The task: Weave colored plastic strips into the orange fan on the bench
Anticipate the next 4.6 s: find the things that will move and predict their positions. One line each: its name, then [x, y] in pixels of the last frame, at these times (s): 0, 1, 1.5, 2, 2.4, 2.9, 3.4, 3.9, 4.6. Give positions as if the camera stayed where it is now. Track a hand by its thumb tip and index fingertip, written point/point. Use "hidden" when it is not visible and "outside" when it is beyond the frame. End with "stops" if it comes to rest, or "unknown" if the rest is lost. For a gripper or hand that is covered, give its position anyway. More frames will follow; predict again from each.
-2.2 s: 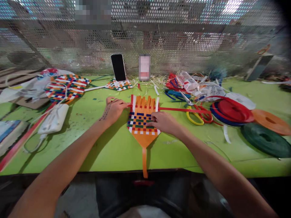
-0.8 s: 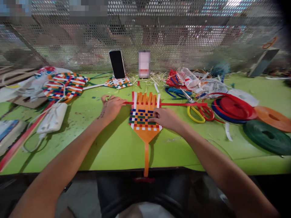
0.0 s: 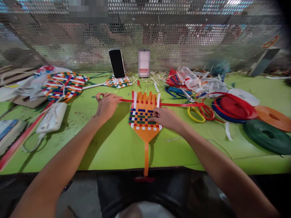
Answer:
left hand: [119, 99]/[123, 100] [115, 98]/[121, 101] [122, 100]/[126, 93] [141, 112]/[136, 102] [141, 112]/[135, 102] [141, 111]/[135, 104] [141, 111]/[134, 107] [141, 111]/[134, 107] [141, 112]/[137, 105]
right hand: [148, 119]/[157, 118] [148, 119]/[157, 118] [159, 100]/[165, 101] [156, 113]/[157, 102] [156, 109]/[158, 103] [156, 109]/[159, 106] [156, 109]/[160, 108] [156, 110]/[161, 110] [154, 110]/[158, 107]

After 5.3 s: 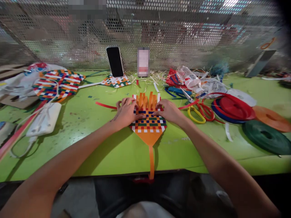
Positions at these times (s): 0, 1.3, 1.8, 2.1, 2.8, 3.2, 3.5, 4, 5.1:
red plastic strip: [159, 109] [156, 111] [156, 111] [156, 111] [156, 112] [157, 113] [157, 113] [160, 114] [162, 115]
left hand: [146, 115]/[138, 110] [149, 121]/[138, 112] [148, 121]/[139, 111] [148, 120]/[139, 111] [144, 117]/[139, 111] [144, 116]/[138, 113] [144, 115]/[139, 114] [135, 113]/[134, 113] [129, 113]/[133, 115]
right hand: [153, 113]/[157, 110] [155, 120]/[157, 113] [156, 118]/[157, 113] [157, 118]/[157, 113] [156, 118]/[158, 113] [156, 118]/[159, 114] [155, 117]/[158, 115] [164, 115]/[163, 115] [163, 116]/[166, 114]

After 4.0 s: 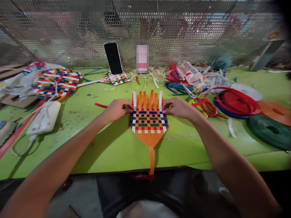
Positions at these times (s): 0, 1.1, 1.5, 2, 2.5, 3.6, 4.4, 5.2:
orange woven fan: [149, 121] [149, 121] [149, 120] [149, 121] [149, 121] [149, 121] [141, 108] [142, 97]
red plastic strip: [160, 110] [161, 112] [165, 110] [164, 110] [164, 110] [159, 110] [157, 94] [170, 83]
left hand: [134, 110]/[134, 110] [128, 111]/[132, 112] [129, 107]/[131, 101] [44, 70]/[55, 72] [81, 81]/[88, 79] [148, 118]/[144, 111] [146, 128]/[153, 110] [137, 108]/[131, 98]
right hand: [164, 112]/[163, 112] [163, 113]/[166, 110] [165, 104]/[165, 103] unknown

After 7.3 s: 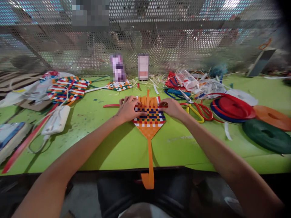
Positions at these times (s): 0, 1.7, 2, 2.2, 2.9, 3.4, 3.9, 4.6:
left hand: [148, 113]/[141, 106] [158, 116]/[155, 112] [159, 117]/[156, 111] [160, 117]/[158, 112] [161, 119]/[160, 109] stops
right hand: [158, 109]/[158, 106] [160, 108]/[159, 109] [177, 95]/[182, 106] [175, 103]/[183, 112] [162, 105]/[166, 104] [163, 101]/[163, 104] [166, 110]/[163, 110] [168, 114]/[161, 113]

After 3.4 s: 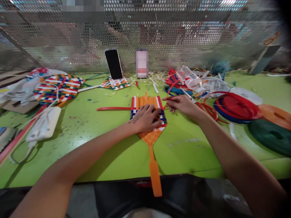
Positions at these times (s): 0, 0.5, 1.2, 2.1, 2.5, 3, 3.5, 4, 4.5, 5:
red plastic strip: [162, 108] [159, 109] [160, 109] [160, 109] [159, 109] [157, 109] [151, 108] stops
yellow and red scissors: [201, 107] [201, 107] [201, 107] [201, 107] [201, 107] [201, 107] [201, 107] [201, 107] [196, 107] [185, 114]
left hand: [162, 121]/[161, 111] [163, 122]/[162, 111] [163, 122]/[160, 110] [163, 121]/[159, 111] [162, 120]/[159, 111] [159, 117]/[154, 112] [147, 113]/[145, 110] [146, 112]/[147, 110] stops
right hand: [164, 101]/[164, 104] [167, 111]/[164, 110] [169, 115]/[161, 114] [170, 114]/[162, 110] [171, 112]/[162, 110] [173, 114]/[163, 111] [173, 113]/[163, 111] [171, 113]/[163, 111] [199, 111]/[204, 108] unknown

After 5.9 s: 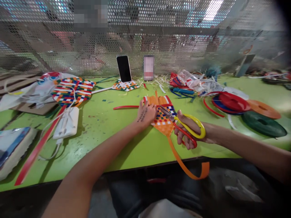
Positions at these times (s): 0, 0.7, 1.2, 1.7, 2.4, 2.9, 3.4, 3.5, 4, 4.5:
red plastic strip: [159, 106] [159, 106] [159, 105] [160, 106] [132, 107] [132, 107] [131, 107] [131, 107] [140, 108] [139, 106]
yellow and red scissors: [179, 122] [178, 122] [176, 121] [172, 122] [173, 122] [209, 80] [225, 94] stops
left hand: [158, 108]/[156, 110] [158, 108]/[157, 109] [158, 108]/[156, 109] [158, 108]/[157, 110] [158, 108]/[157, 110] [156, 108]/[157, 107] [150, 109]/[154, 108] [150, 107]/[152, 106] [131, 101]/[129, 101] [123, 94]/[121, 94]
right hand: [176, 113]/[175, 132] [175, 114]/[174, 133] [172, 113]/[172, 131] [167, 116]/[171, 133] [167, 115]/[171, 131] [196, 83]/[203, 94] [178, 92]/[173, 93] [161, 102]/[159, 103] [157, 108]/[156, 110] [169, 94]/[163, 93]

